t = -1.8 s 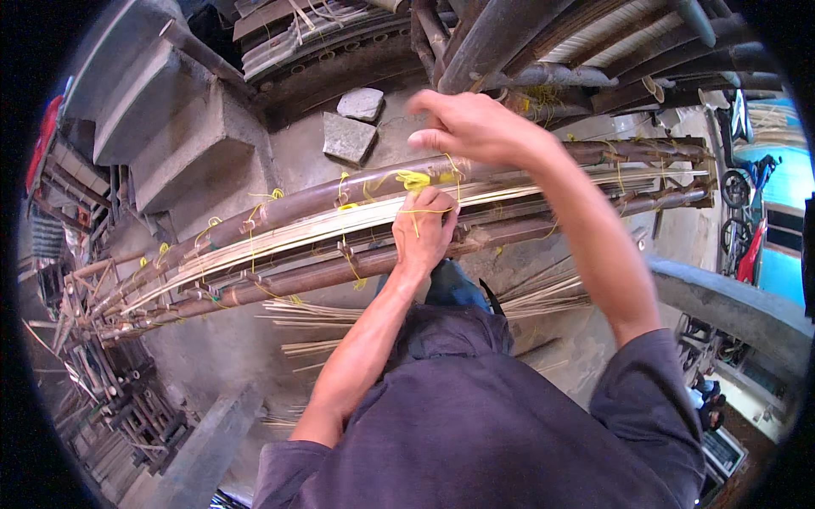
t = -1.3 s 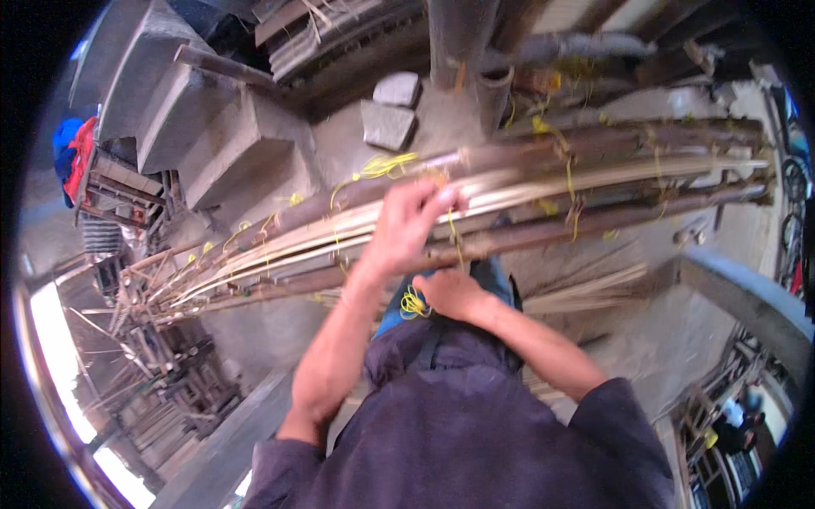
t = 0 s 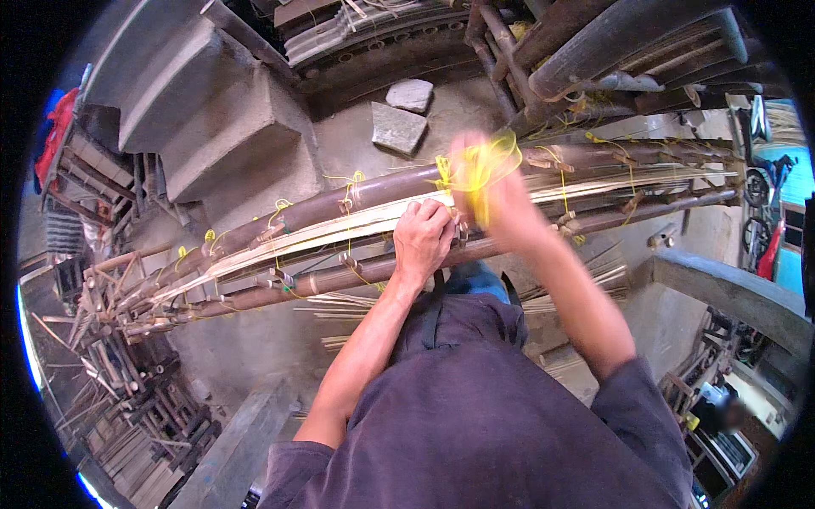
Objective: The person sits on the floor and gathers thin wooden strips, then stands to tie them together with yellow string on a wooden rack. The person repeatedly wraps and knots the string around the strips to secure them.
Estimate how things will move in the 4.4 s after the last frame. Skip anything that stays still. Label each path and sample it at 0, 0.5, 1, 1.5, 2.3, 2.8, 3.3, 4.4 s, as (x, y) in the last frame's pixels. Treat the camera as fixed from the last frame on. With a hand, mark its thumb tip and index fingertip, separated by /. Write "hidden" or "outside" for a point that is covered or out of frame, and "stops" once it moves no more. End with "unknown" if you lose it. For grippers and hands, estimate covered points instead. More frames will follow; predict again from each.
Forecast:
yellow string bundle: (484, 172) (474, 132) (419, 158) (419, 158) (419, 158) (419, 158) (419, 158) hidden
yellow string bundle: (442, 172) (423, 301) hidden hidden hidden hidden hidden hidden
yellow string bundle: hidden hidden (356, 286) (356, 286) (347, 322) (325, 160) (355, 91) hidden
yellow string bundle: hidden hidden hidden hidden (346, 177) (346, 177) (349, 329) hidden
left hand: (456, 222)/(455, 216) (459, 135)/(455, 147) (263, 153)/(270, 148) (295, 233)/(299, 224) (363, 243)/(364, 234) (365, 236)/(360, 232) (374, 149)/(368, 160) (292, 256)/(295, 248)
right hand: (442, 194)/(436, 187) (433, 299)/(431, 292) (389, 233)/(386, 224) (425, 244)/(436, 240) (356, 289)/(357, 293) (332, 155)/(334, 148) (346, 313)/(342, 304) (256, 200)/(264, 185)

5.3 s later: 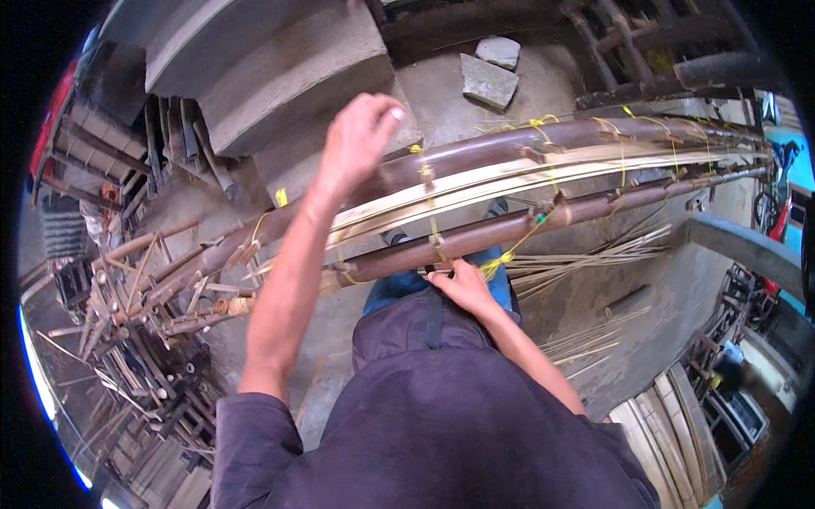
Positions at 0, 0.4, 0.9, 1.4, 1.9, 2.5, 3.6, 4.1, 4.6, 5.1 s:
yellow string bundle: (492, 266) (507, 297) (528, 247) (528, 247) (528, 247) hidden hidden hidden hidden hidden
yellow string bundle: hidden hidden (451, 295) (396, 129) (377, 97) (431, 122) (431, 122) (431, 122) hidden hidden
yellow string bundle: hidden (304, 186) (304, 186) (304, 186) (395, 294) hidden hidden hidden hidden hidden
yellow string bundle: hidden hidden hidden hidden hidden (356, 330) (347, 136) hidden hidden hidden
yellow string bundle: hidden hidden hidden hidden hidden hidden hidden hidden (202, 313) (244, 311)
left hand: (404, 118)/(400, 114) (408, 237)/(408, 221) (417, 225)/(419, 214) (425, 219)/(420, 213) (413, 119)/(406, 136) (336, 250)/(337, 236) (317, 153)/(318, 157) (275, 277)/(274, 265) (273, 269)/(272, 265) (276, 275)/(276, 267)
right hand: (445, 288)/(449, 264) (542, 302)/(536, 297) (435, 292)/(436, 284) (384, 146)/(385, 134) (417, 302)/(409, 296) (341, 315)/(341, 310) (356, 333)/(339, 318) (260, 334)/(262, 333) (179, 295)/(185, 283) (242, 308)/(256, 315)

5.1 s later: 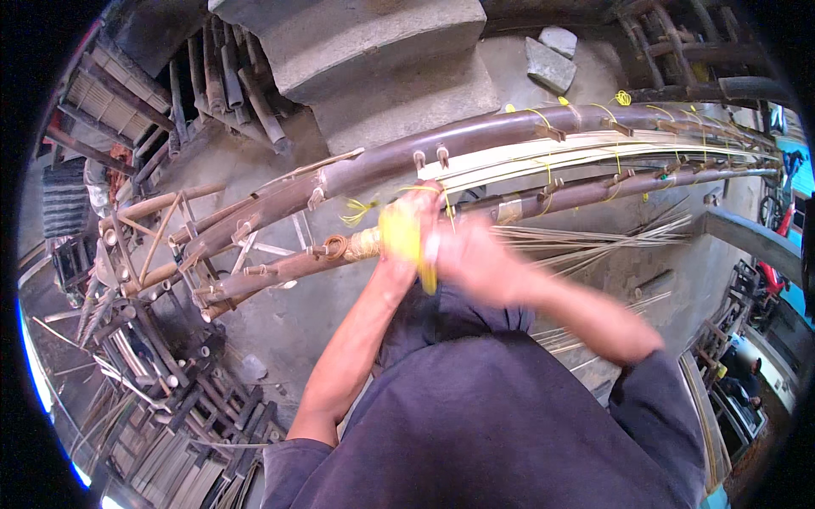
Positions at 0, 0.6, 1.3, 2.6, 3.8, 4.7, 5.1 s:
long thin bamboo strip: hidden hidden hidden (572, 261) (733, 287) hidden hidden
yellow string bundle: (402, 235) (458, 91) (431, 107) hidden hidden hidden hidden
yellow string bundle: (358, 210) (418, 306) hidden hidden hidden hidden hidden
left hand: (439, 198)/(436, 189) (448, 85)/(436, 99) (421, 197)/(432, 182) (673, 187)/(672, 170) (647, 304)/(638, 299) (638, 138)/(625, 123) (767, 346)/(769, 352)
right hand: (422, 224)/(430, 240) (412, 288)/(420, 284) (459, 231)/(457, 244) (580, 254)/(575, 257) (748, 295)/(749, 304) (595, 233)/(591, 230) (731, 264)/(728, 261)

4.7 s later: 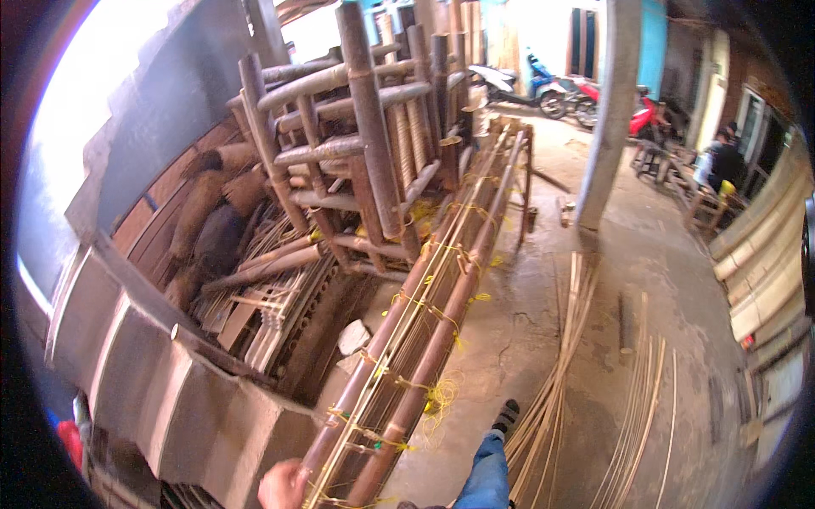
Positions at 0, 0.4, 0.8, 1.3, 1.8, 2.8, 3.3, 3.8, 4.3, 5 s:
long thin bamboo strip: hidden hidden hidden hidden (573, 232) (499, 173) (498, 179) (503, 162) (505, 156) (462, 356)
left hand: (300, 478)/(295, 473) (687, 225)/(695, 213) (611, 167)/(610, 161) (506, 149)/(505, 149) (495, 156)/(493, 156) (506, 158)/(503, 155) (509, 163)/(506, 161) (478, 151)/(482, 158) (514, 134)/(512, 137) (507, 122)/(509, 126)
right hand: (492, 445)/(492, 444) (594, 261)/(591, 263) (602, 322)/(602, 327) (595, 286)/(596, 291) (572, 216)/(571, 219) (515, 121)/(513, 120) (501, 135)/(497, 138) (534, 158)/(524, 157) (523, 105)/(522, 106) (534, 152)/(530, 152)

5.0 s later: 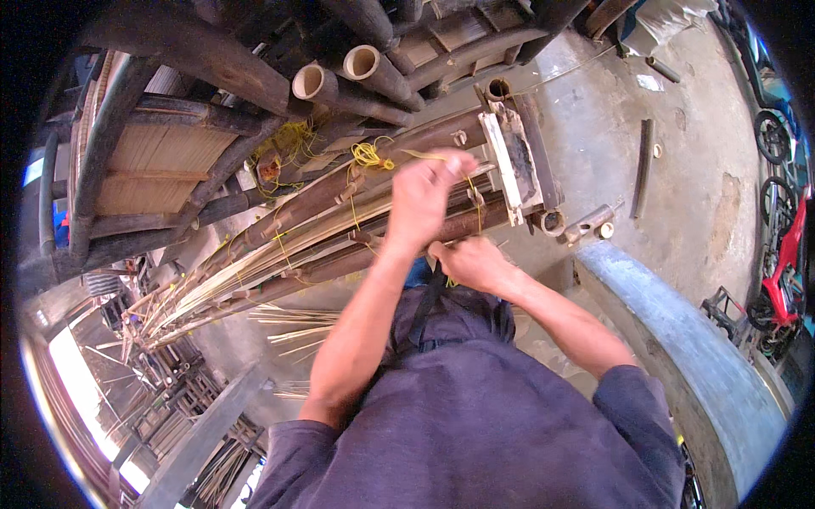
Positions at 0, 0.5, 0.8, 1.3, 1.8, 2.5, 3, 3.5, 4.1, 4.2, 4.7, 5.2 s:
left hand: (459, 158)/(470, 163) (347, 94)/(347, 95) (277, 231)/(284, 218) (304, 253)/(303, 250) (280, 167)/(289, 175) (245, 286)/(247, 277) (250, 281)/(250, 276) (252, 201)/(261, 207) (220, 295)/(224, 291) (226, 297)/(228, 292) (225, 294)/(227, 290) (217, 230)/(225, 234)
right hand: (448, 262)/(441, 254) (435, 352)/(407, 322) (304, 312)/(305, 305) (252, 214)/(259, 204) (324, 313)/(323, 308) (197, 336)/(191, 330) (233, 307)/(233, 301) (270, 300)/(274, 294) (215, 333)/(218, 333) (173, 329)/(178, 324) (204, 314)/(209, 308) (248, 341)/(235, 330)

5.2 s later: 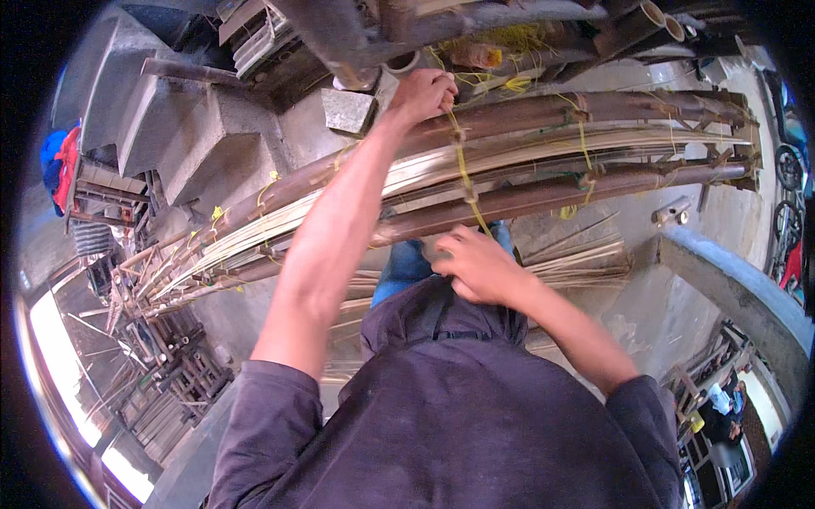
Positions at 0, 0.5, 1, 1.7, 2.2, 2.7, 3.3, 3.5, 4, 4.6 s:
yellow string bundle: (567, 211) (347, 269) (254, 148) hidden hidden hidden hidden hidden hidden hidden
yellow string bundle: hidden hidden hidden hidden (308, 299) (259, 147) (271, 155) stops
yellow string bundle: hidden hidden hidden hidden hidden hidden hidden hidden (172, 253) (222, 209)
left hand: (453, 80)/(455, 94) (355, 212)/(358, 208) (357, 210)/(355, 206) (337, 106)/(339, 99) (260, 222)/(266, 212) (286, 222)/(285, 222) (286, 149)/(295, 157) (232, 157)/(244, 149) (230, 254)/(234, 249) (230, 257)/(233, 248)
right hand: (460, 279)/(432, 259) (278, 253)/(280, 240) (323, 231)/(325, 221) (394, 203)/(375, 188) (272, 288)/(282, 289) (232, 165)/(238, 160) (288, 259)/(271, 249) (290, 242)/(279, 232) (176, 284)/(178, 279) (243, 296)/(246, 291)

